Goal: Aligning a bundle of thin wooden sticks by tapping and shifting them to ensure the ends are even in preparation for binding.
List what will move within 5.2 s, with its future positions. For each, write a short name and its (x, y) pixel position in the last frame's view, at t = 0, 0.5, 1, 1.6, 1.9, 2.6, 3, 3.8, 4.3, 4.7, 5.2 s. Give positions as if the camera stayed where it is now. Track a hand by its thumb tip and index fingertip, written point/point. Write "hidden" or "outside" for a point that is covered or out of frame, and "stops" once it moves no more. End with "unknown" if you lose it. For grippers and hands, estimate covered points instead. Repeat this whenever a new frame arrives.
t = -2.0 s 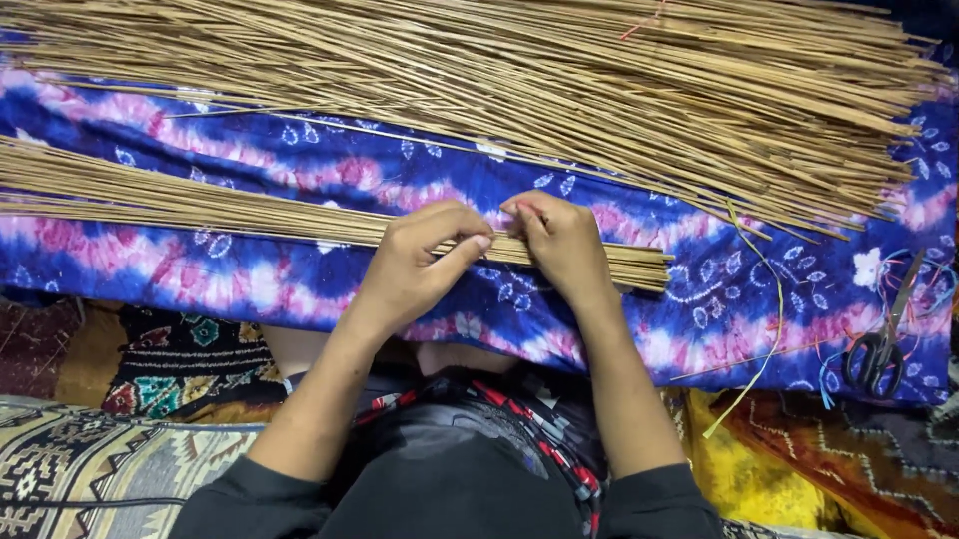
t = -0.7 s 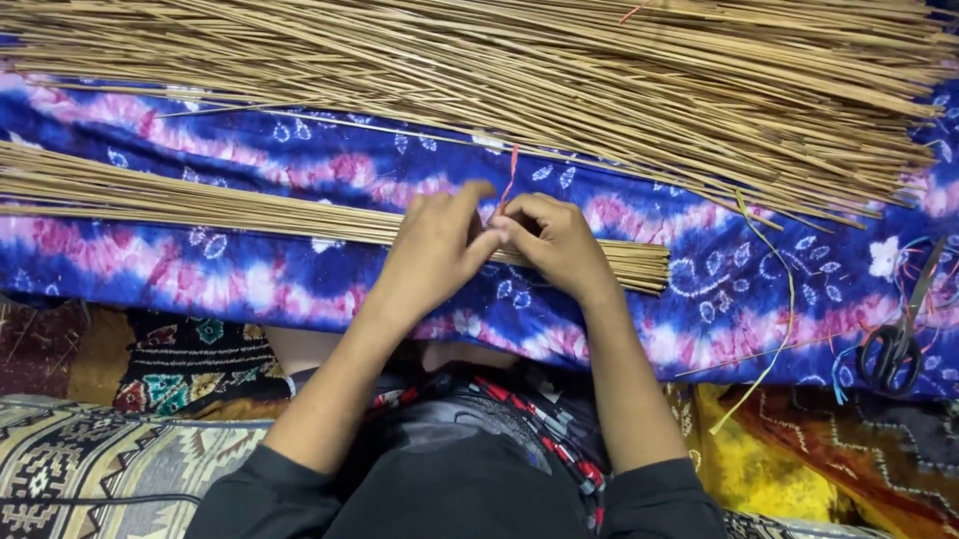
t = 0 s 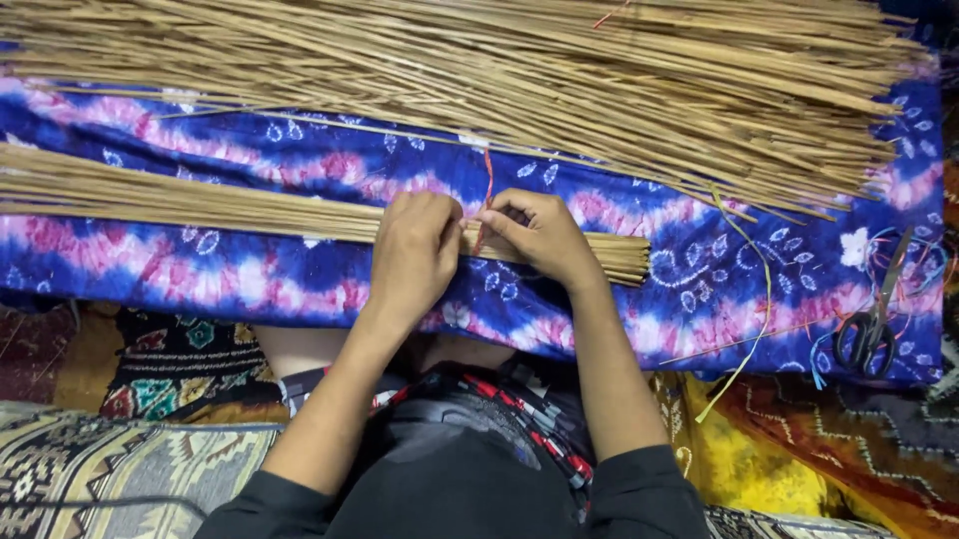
slim bundle of wooden sticks: (322, 219) (316, 216) (295, 220) (288, 219) (289, 220) (289, 223) (294, 225) stops
red binding string: (484, 210) (487, 203) (488, 201) (466, 215) (469, 220) (484, 237) (482, 233) (482, 232) (479, 232) (474, 233) (474, 239)
left hand: (464, 227)/(458, 226) (474, 221)/(467, 219) (479, 235)/(472, 236) (475, 236)/(472, 239) (473, 234)/(466, 243) stops
right hand: (486, 219)/(487, 224) (484, 215)/(483, 217) (483, 218)/(481, 209) (484, 232)/(477, 220) (486, 235)/(480, 226) (489, 266)/(481, 216) (493, 240)/(485, 227) (493, 250)/(478, 210) (487, 242)/(484, 222) (480, 234)/(479, 226) (485, 217)/(483, 213)

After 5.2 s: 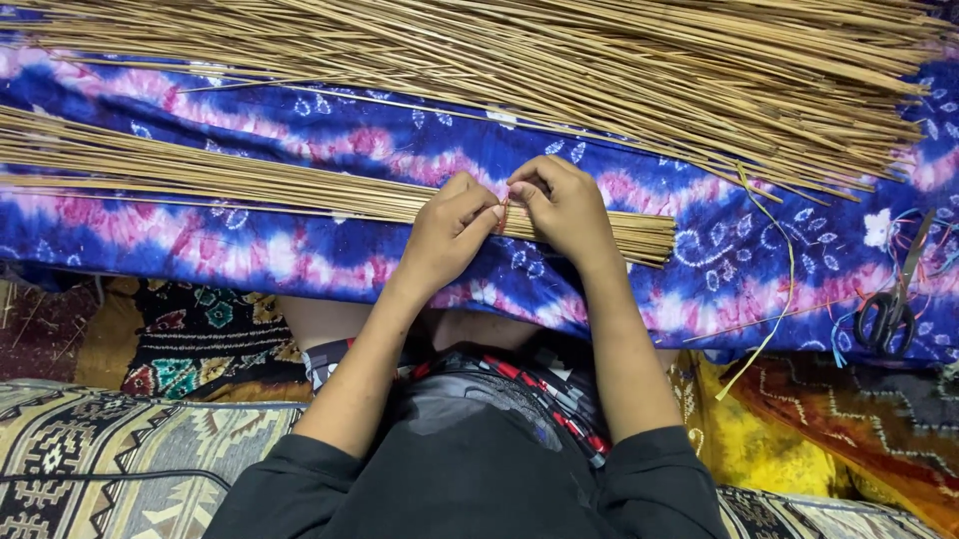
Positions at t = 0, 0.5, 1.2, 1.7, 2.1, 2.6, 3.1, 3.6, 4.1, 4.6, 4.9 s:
slim bundle of wooden sticks: (336, 195) (338, 196) (342, 199) (338, 198) (335, 197) (335, 203) (337, 210) (342, 206) (357, 207) stops
red binding string: (505, 213) (506, 212) (503, 220) (500, 215) (495, 215) (490, 226) (483, 234) stops
left hand: (501, 213)/(497, 223) (488, 210)/(486, 223) (494, 233)/(480, 254) (474, 221)/(473, 241) (480, 217)/(485, 241) (473, 215)/(470, 246) (454, 224)/(453, 256) (464, 221)/(460, 254) stops
right hand: (514, 191)/(513, 187) (525, 187)/(523, 185) (542, 180)/(550, 184) (527, 190)/(535, 197) (504, 147)/(507, 166) (492, 151)/(497, 167) (491, 152)/(500, 170) (598, 176)/(593, 158) (714, 231)/(633, 185) (581, 258)/(583, 234) (632, 248)/(607, 229)

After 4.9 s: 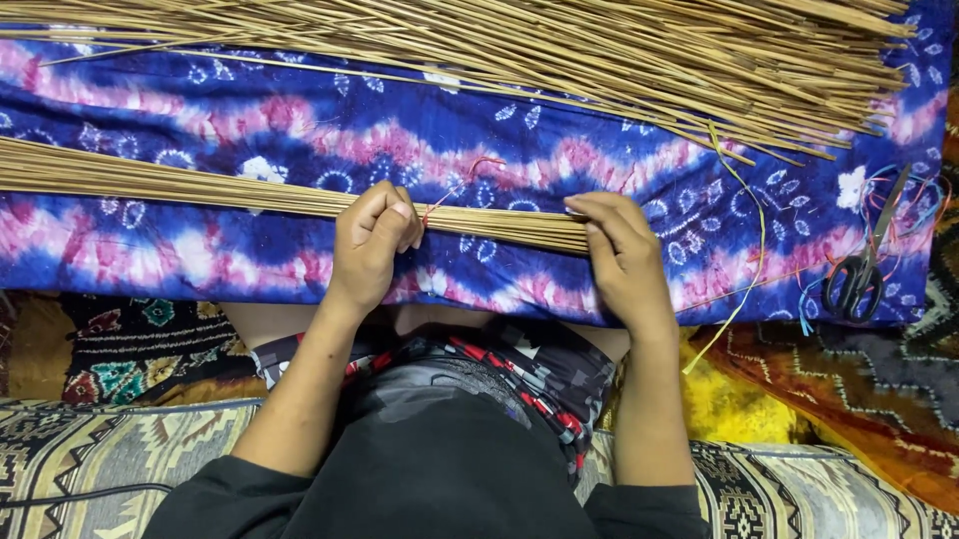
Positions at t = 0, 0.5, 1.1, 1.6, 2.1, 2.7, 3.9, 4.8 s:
red binding string: (429, 213) (433, 213) (431, 214) (435, 217) (451, 211) (450, 201) (432, 212) (429, 212)
left hand: (408, 202)/(404, 235) (415, 205)/(410, 241) (414, 204)/(409, 240) (417, 208)/(411, 243) (447, 230)/(437, 253) (458, 243)/(443, 263) (417, 216)/(406, 244) (418, 215)/(406, 242)
right hand: (591, 225)/(565, 206) (599, 223)/(596, 218) (599, 224)/(601, 224) (601, 236)/(605, 227) (637, 232)/(628, 205) (590, 250)/(616, 196) (586, 238)/(591, 234) (600, 242)/(602, 239)

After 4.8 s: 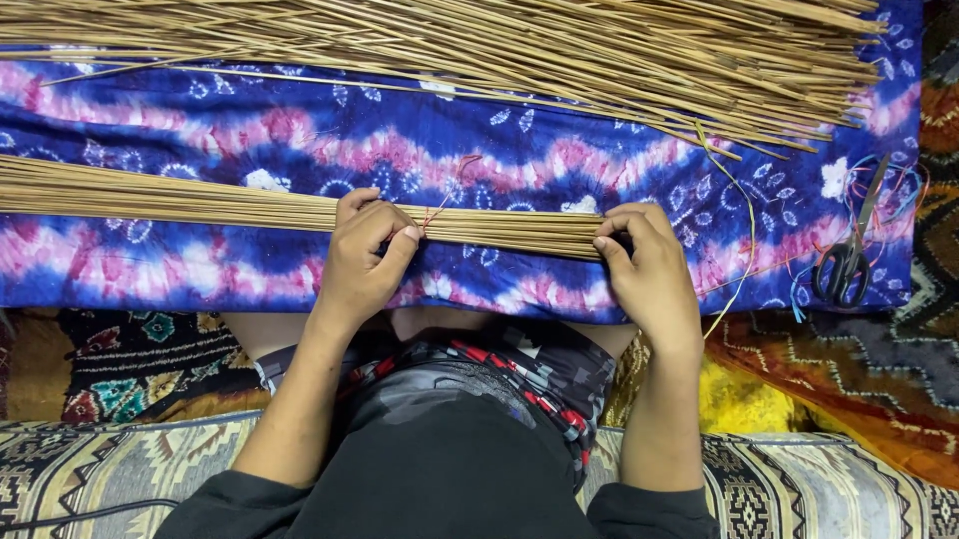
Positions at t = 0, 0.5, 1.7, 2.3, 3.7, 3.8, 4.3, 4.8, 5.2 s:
right hand: (599, 243)/(601, 239) (634, 216)/(627, 169) (551, 250)/(563, 218) (686, 221)/(644, 178) (584, 239)/(584, 236) (583, 240)/(583, 241) (582, 240)/(591, 243) (588, 239)/(597, 246) (589, 242)/(599, 247)

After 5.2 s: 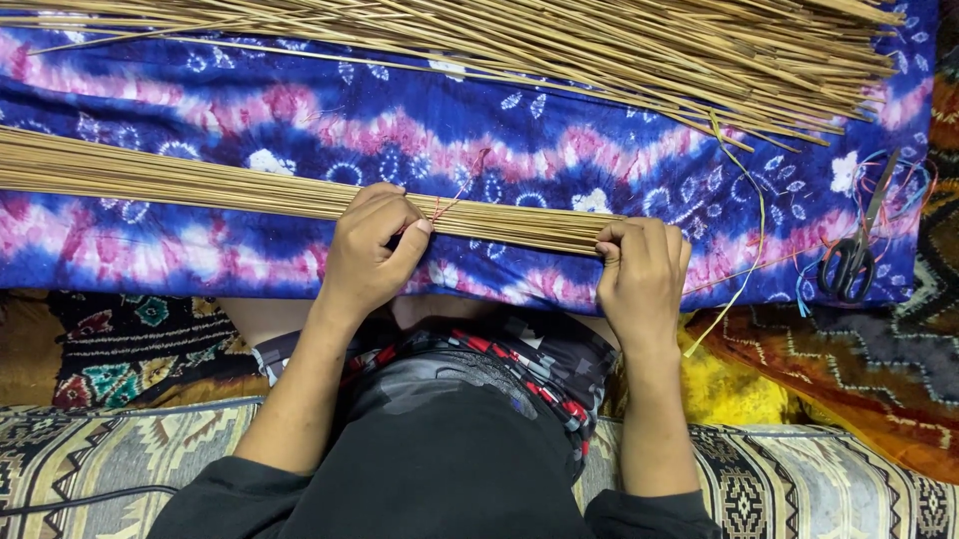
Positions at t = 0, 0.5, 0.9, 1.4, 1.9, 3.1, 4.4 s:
slim bundle of wooden sticks: (289, 195) (291, 195) (289, 196) (290, 196) (293, 194) (288, 196) (269, 199)
right hand: (595, 235)/(605, 240) (598, 235)/(608, 242) (599, 237)/(607, 240) (711, 240)/(665, 167) (671, 262)/(648, 170) (645, 228)/(630, 175) (480, 214)/(473, 178)

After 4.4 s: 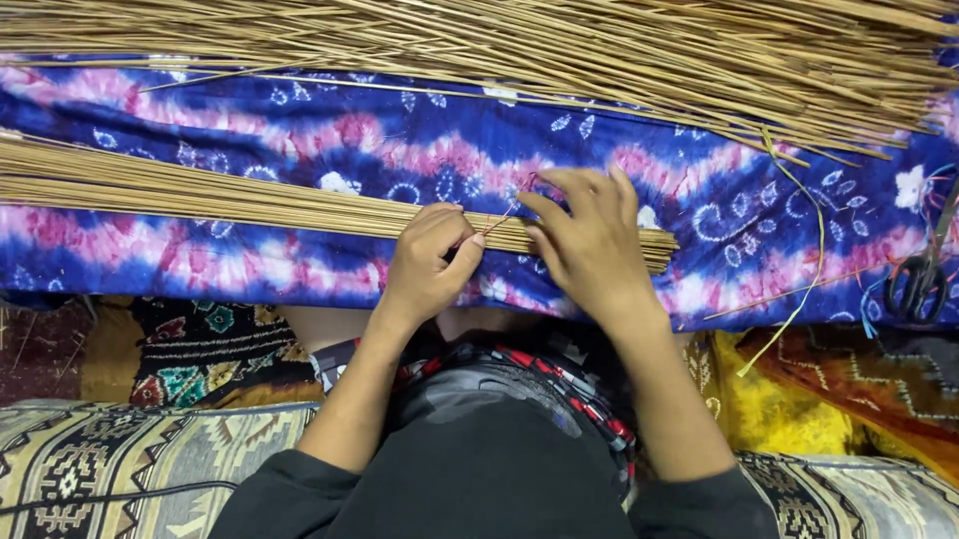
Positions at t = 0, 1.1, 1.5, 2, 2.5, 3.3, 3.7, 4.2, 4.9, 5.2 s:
left hand: (486, 231)/(466, 252) (483, 239)/(464, 262) (478, 238)/(477, 267) (488, 238)/(479, 268) (487, 236)/(481, 268) (487, 237)/(479, 267) (477, 230)/(475, 260) (476, 232)/(476, 261) (397, 220)/(381, 270) (485, 231)/(470, 200)
right hand: (527, 228)/(521, 193) (476, 145)/(486, 168) (482, 132)/(490, 156) (474, 135)/(485, 157) (492, 123)/(498, 147) (486, 205)/(478, 211) (479, 161)/(485, 179) (484, 142)/(484, 167) stops

